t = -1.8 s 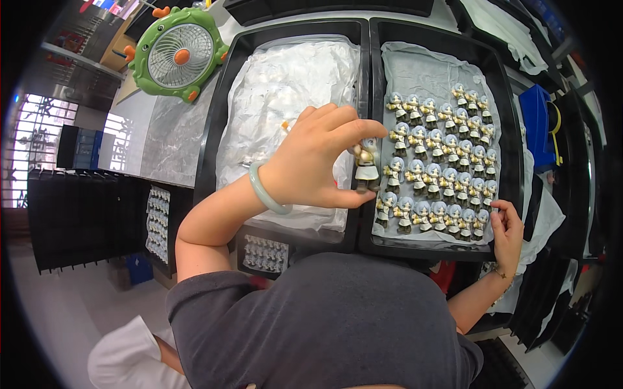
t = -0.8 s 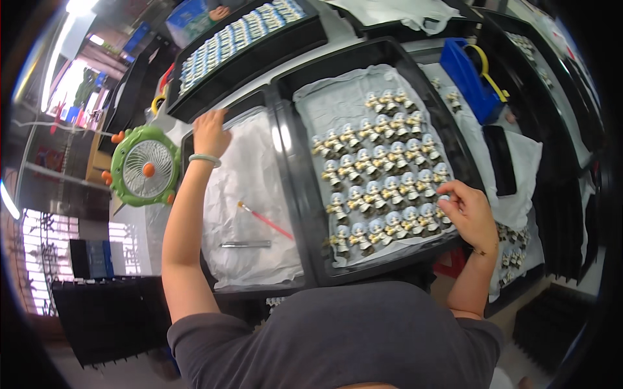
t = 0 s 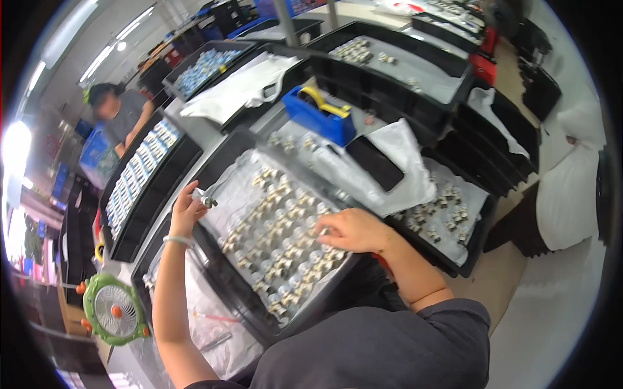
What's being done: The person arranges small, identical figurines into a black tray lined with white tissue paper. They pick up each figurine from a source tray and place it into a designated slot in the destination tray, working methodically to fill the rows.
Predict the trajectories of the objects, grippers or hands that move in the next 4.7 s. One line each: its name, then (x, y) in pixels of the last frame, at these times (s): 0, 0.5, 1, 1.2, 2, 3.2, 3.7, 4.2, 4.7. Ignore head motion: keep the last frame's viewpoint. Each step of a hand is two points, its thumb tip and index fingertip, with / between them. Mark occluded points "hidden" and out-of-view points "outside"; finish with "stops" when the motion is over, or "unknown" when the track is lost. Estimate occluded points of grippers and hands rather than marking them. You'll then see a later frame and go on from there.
blue-haired white and gold figurine: (205, 199) (188, 306) (209, 321) (212, 320) (161, 279) (153, 277) stops
blue-haired white and gold figurine: (261, 181) (261, 181) (261, 181) (261, 181) (261, 181) (261, 181) (261, 181) (261, 181) (236, 181)
left hand: (197, 202)/(195, 187) (210, 326)/(171, 280) (223, 338)/(198, 305) (226, 333)/(201, 305) (174, 286)/(154, 269) (161, 286)/(149, 269) (158, 286)/(150, 271) (199, 222)/(200, 210) (236, 174)/(233, 169)
right hand: (321, 242)/(322, 232) (334, 227)/(332, 221) (337, 222)/(335, 218) (336, 221)/(335, 217) (337, 221)/(335, 217) (335, 226)/(334, 220) (334, 227)/(333, 221) (327, 236)/(329, 226) (326, 243)/(327, 232)

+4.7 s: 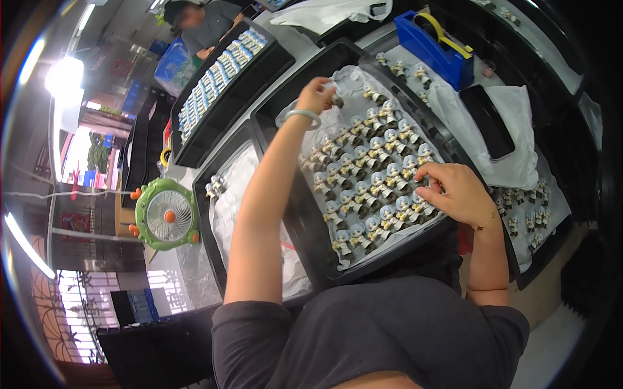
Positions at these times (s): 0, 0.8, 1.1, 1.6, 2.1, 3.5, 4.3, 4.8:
blue-haired white and gold figurine: (334, 96) (266, 227) (266, 229) (268, 221) (224, 178) stops
blue-haired white and gold figurine: (373, 94) (373, 94) (373, 94) (373, 94) (373, 94) (267, 203) (286, 226) (291, 221)
left hand: (336, 88)/(333, 83) (282, 248)/(267, 202) (285, 240)/(260, 206) (284, 226)/(262, 197) (235, 182)/(222, 166) (279, 230)/(266, 174) (295, 240)/(272, 207) (300, 235)/(277, 203)
right hand: (424, 194)/(427, 182) (437, 177)/(435, 169) (438, 176)/(436, 168) (441, 175)/(438, 168) (434, 179)/(433, 171) (435, 184)/(432, 174) (437, 176)/(435, 169) (438, 175)/(436, 168)

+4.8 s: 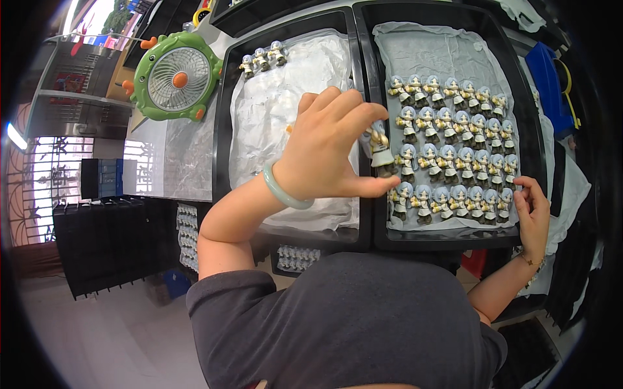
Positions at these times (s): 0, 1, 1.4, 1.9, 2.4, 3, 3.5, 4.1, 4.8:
blue-haired white and gold figurine: (381, 149) (287, 52) stops
blue-haired white and gold figurine: (398, 88) (398, 88) (398, 88) (398, 88) (398, 88) (398, 88) (388, 72) (332, 124) (357, 156)
left hand: (383, 171)/(378, 118) (260, 73)/(258, 49) (258, 73)/(260, 48) (271, 70)/(272, 46) (293, 64)/(294, 40) (386, 64)/(392, 55) (381, 61)/(380, 51) (319, 163)/(337, 89) (354, 179)/(368, 120)

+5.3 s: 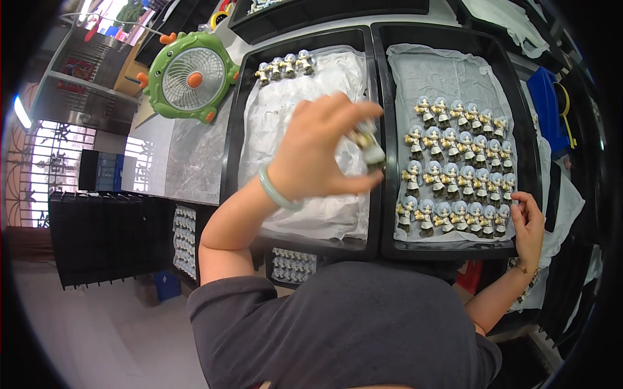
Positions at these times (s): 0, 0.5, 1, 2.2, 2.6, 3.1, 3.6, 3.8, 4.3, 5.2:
blue-haired white and gold figurine: (367, 144) (318, 58) (312, 60) (317, 58) stops
blue-haired white and gold figurine: (423, 110) (423, 110) (423, 110) (404, 166) (403, 179) (400, 182) (331, 51) stops
blue-haired white and gold figurine: (440, 111) (440, 111) (440, 111) (440, 111) (440, 111) (440, 111) (440, 111) (440, 111) (440, 111) (384, 144)
left hand: (367, 164)/(371, 108) (321, 71)/(319, 44) (311, 69)/(317, 41) (391, 213)/(418, 120) (392, 207)/(421, 154) (398, 210)/(407, 152) (335, 68)/(326, 37) (331, 71)/(328, 41) (429, 95)/(427, 84) (366, 180)/(369, 105)

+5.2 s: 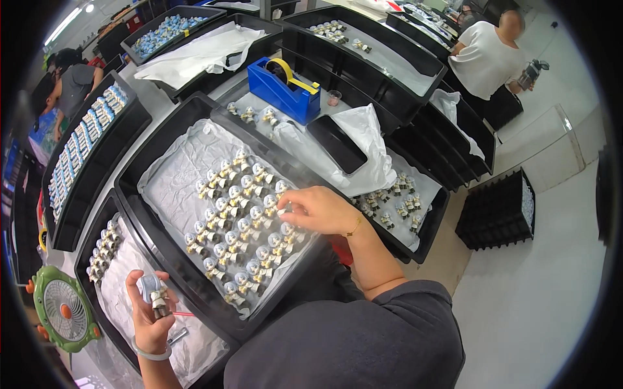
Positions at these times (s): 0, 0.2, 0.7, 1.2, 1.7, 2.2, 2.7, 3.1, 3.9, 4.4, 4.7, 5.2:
blue-haired white and gold figurine: (154, 294) (151, 297) (158, 298) (117, 239) (119, 222) stops
blue-haired white and gold figurine: (206, 191) (206, 191) (206, 191) (206, 191) (206, 191) (206, 191) (206, 191) (206, 191) (192, 197) (150, 270) (136, 310) (145, 311)
red-handled paintbrush: (181, 314) (181, 314) (181, 314) (181, 314) (181, 314) (175, 316) (188, 330) (186, 339) stops
left hand: (173, 319)/(139, 267) (173, 323)/(134, 270) (181, 304)/(146, 273) (129, 250)/(106, 231) (122, 242)/(113, 223) (161, 325)/(161, 322) (179, 347)/(178, 341) (172, 343)/(161, 331) (185, 189)/(180, 190) (138, 274)/(142, 247) (164, 324)/(130, 282) (177, 314)/(138, 286)
right hand: (284, 220)/(287, 210) (285, 218)/(286, 209) (297, 206)/(293, 199) (297, 206)/(293, 200) (299, 207)/(295, 200) (301, 203)/(296, 196) (299, 204)/(295, 198) (295, 213)/(292, 203) (283, 227)/(283, 216) (285, 221)/(283, 210) (299, 206)/(295, 201) (303, 198)/(299, 193)

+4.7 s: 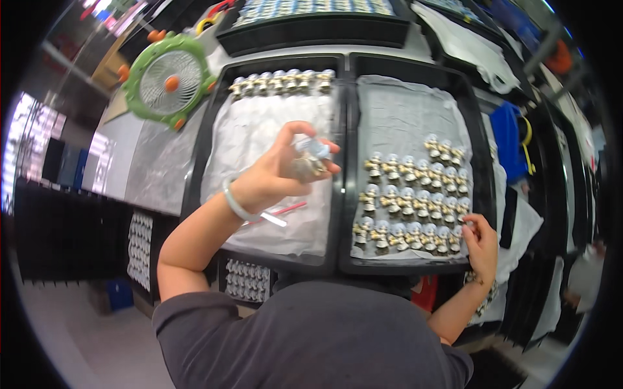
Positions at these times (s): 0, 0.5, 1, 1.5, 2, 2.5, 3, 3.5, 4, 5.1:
blue-haired white and gold figurine: (311, 157) (308, 165) (306, 166) (232, 99) (229, 112) stops
blue-haired white and gold figurine: (432, 146) (432, 146) (432, 146) (432, 146) (432, 146) (432, 146) (432, 146) (423, 143) (370, 172) (301, 110)
left hand: (310, 193)/(317, 131) (321, 196)/(315, 140) (310, 183)/(312, 143) (237, 114)/(235, 85) (232, 119)/(238, 90) (317, 93)/(326, 73) (342, 79)/(353, 69) (423, 134)/(413, 123) (348, 211)/(373, 139) (299, 135)/(295, 89)

